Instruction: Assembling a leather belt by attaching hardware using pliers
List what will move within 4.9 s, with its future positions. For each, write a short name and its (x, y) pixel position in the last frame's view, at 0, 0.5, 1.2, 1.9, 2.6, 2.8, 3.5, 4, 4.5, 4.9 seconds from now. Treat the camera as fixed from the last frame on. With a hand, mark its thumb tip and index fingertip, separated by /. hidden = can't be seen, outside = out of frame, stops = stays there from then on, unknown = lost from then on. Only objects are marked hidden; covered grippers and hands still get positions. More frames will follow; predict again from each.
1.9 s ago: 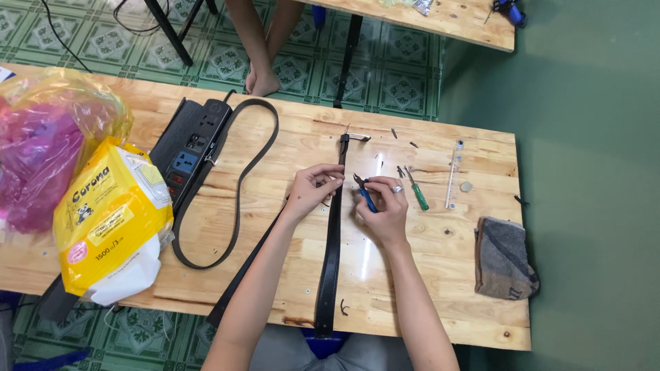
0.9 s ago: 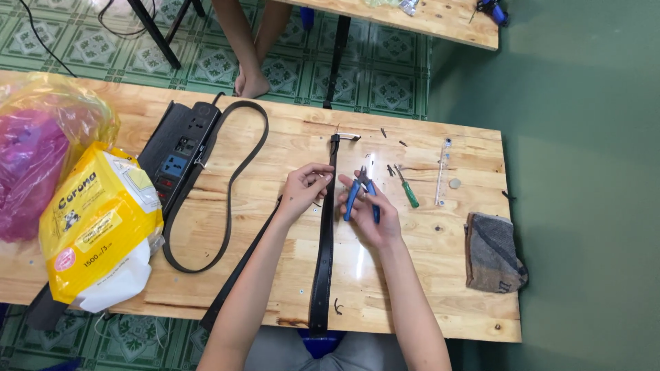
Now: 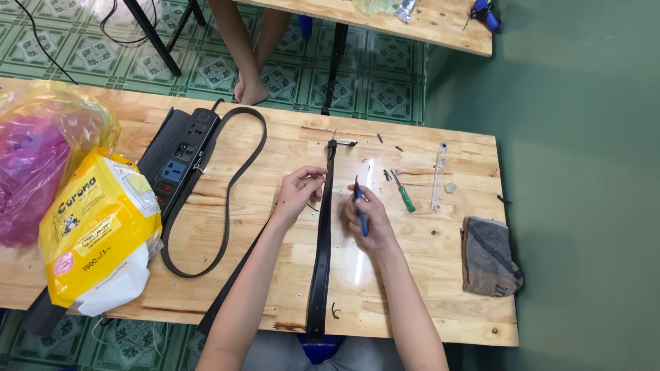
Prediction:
blue-handled cutting pliers: (360, 205) (345, 208) (370, 201) (342, 214) (338, 217) (338, 217) (340, 216) (340, 215) (343, 211) (338, 214)
left hand: (322, 180)/(327, 172) (321, 180)/(325, 170) (321, 181)/(324, 172) (325, 185)/(327, 169) (330, 192)/(331, 175) stops
right hand: (357, 200)/(349, 186) (346, 206)/(340, 198) (381, 190)/(361, 175) (349, 200)/(322, 198) (344, 206)/(320, 205) (344, 202)/(318, 202) (345, 201)/(321, 201) (346, 202)/(321, 203) (349, 202)/(326, 202) (345, 198)/(324, 214)

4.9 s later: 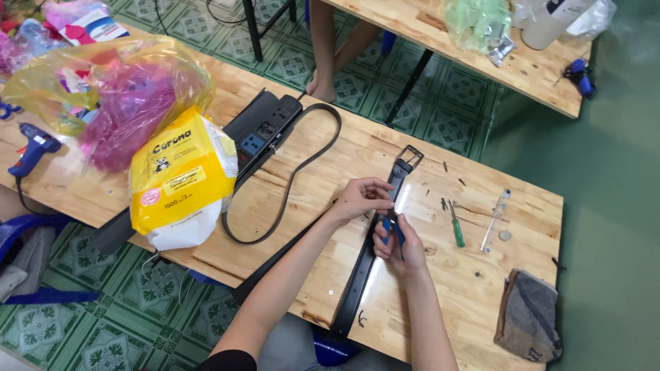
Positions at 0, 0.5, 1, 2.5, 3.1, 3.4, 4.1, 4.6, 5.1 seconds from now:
blue-handled cutting pliers: (392, 226) (393, 224) (391, 225) (401, 224) (403, 222) (418, 221) (406, 222) (419, 226) (417, 227)
black stitched leather belt with buckle: (367, 255) (366, 253) (364, 255) (366, 252) (366, 250) (369, 245) (372, 240) stops
black perforated leather belt with buckle: (275, 260) (275, 260) (275, 260) (275, 260) (275, 260) (275, 260) (280, 269) (388, 232) (322, 280)
left hand: (392, 208)/(393, 188) (392, 204)/(392, 189) (391, 201)/(390, 187) (384, 194)/(387, 186) (384, 193)/(388, 184) (379, 186)/(386, 176) (401, 196)/(408, 181) (408, 285)/(422, 272) (320, 217)/(333, 205)
right hand: (403, 213)/(379, 222) (403, 214)/(381, 208) (401, 213)/(382, 210) (415, 212)/(391, 205) (420, 211)/(394, 205) (442, 214)/(412, 203) (381, 221)/(392, 213) (394, 227)/(405, 219) (395, 228)/(402, 218)

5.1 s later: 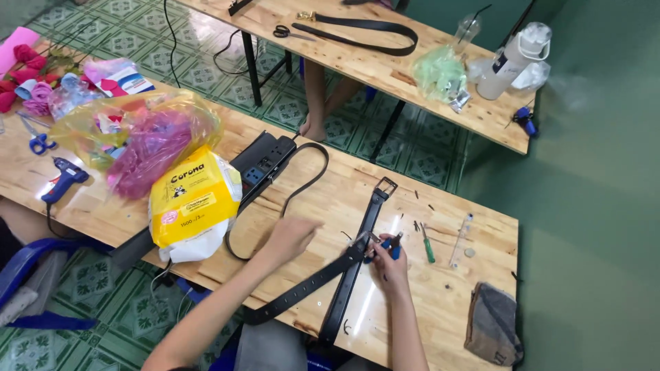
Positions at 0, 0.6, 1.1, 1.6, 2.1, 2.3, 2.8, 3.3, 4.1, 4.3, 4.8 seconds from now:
blue-handled cutting pliers: (393, 244) (397, 249) (403, 190) (386, 148) (378, 166) (388, 230) (390, 270) (392, 274) (396, 273) (393, 272) (391, 277)
black perforated leather belt with buckle: (312, 283) (317, 287) (320, 247) (333, 205) (333, 200) (335, 200) (322, 227) (313, 239) (322, 236) (322, 234) (316, 239)
left hand: (312, 233)/(323, 223) (283, 323)/(285, 299) (302, 269)/(297, 257) (322, 233)/(321, 217) (327, 231)/(327, 215) (327, 235)/(328, 220) (295, 268)/(304, 269) (281, 293)/(286, 275) (284, 291)/(292, 282) (284, 290)/(293, 280) (280, 294)/(288, 282)
right hand: (375, 245)/(381, 237) (382, 245)/(388, 238) (386, 188)/(393, 184) (378, 153)/(379, 145) (371, 166)/(375, 160) (372, 234)/(388, 220) (385, 271)/(400, 257) (387, 271)/(399, 265) (391, 279)/(401, 261) (389, 278)/(399, 259) (389, 282)/(396, 267)

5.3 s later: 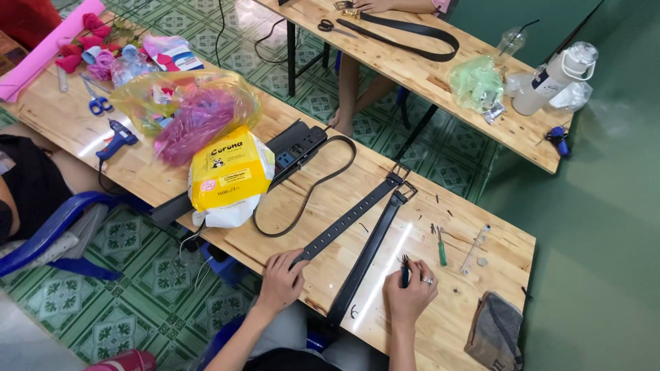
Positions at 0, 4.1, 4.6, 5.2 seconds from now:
black perforated leather belt with buckle: (339, 226) (378, 203) stops

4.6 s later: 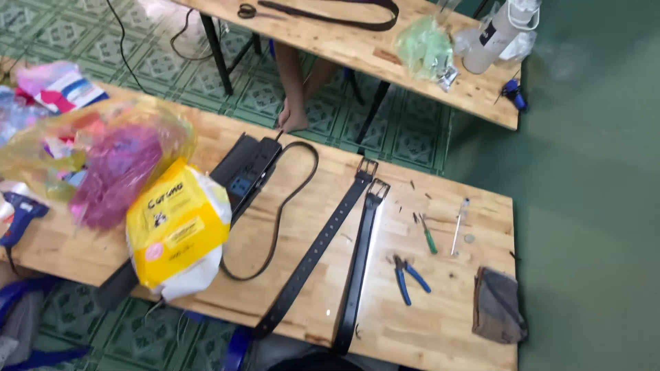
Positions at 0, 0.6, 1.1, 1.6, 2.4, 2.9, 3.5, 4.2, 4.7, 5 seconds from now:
blue-handled cutting pliers: (406, 275) (406, 275) (403, 271) (386, 241) (397, 238) stops
black stitched leather belt with buckle: (359, 263) (359, 263) (359, 263) (359, 263) (359, 263) (353, 269) (337, 260) (332, 267) (336, 267) (337, 270)
green-handled screwdriver: (428, 237) (428, 237) (428, 237) (428, 237) (428, 237) (427, 237) (427, 234) (388, 247) stops
thin black leather scrap: (346, 239) (346, 239) hidden hidden (375, 249) (419, 229) stops

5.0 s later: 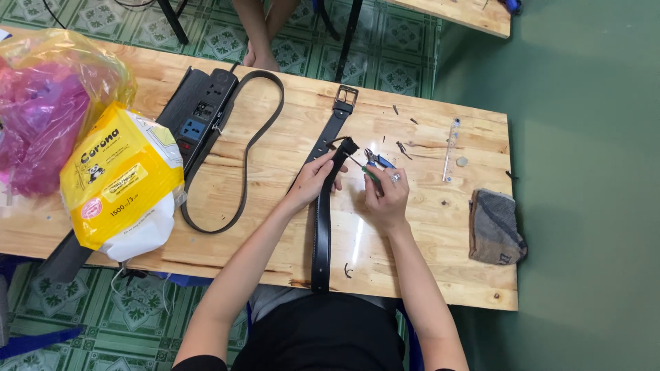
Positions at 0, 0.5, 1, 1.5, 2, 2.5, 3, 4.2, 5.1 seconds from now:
right hand: (366, 173)/(366, 165) (366, 175)/(367, 168) (373, 176)/(370, 166) (376, 178)/(374, 166) (372, 177)/(379, 164) (368, 177)/(380, 165) (380, 175)/(386, 163) (375, 176)/(384, 160) (379, 171)/(385, 157)

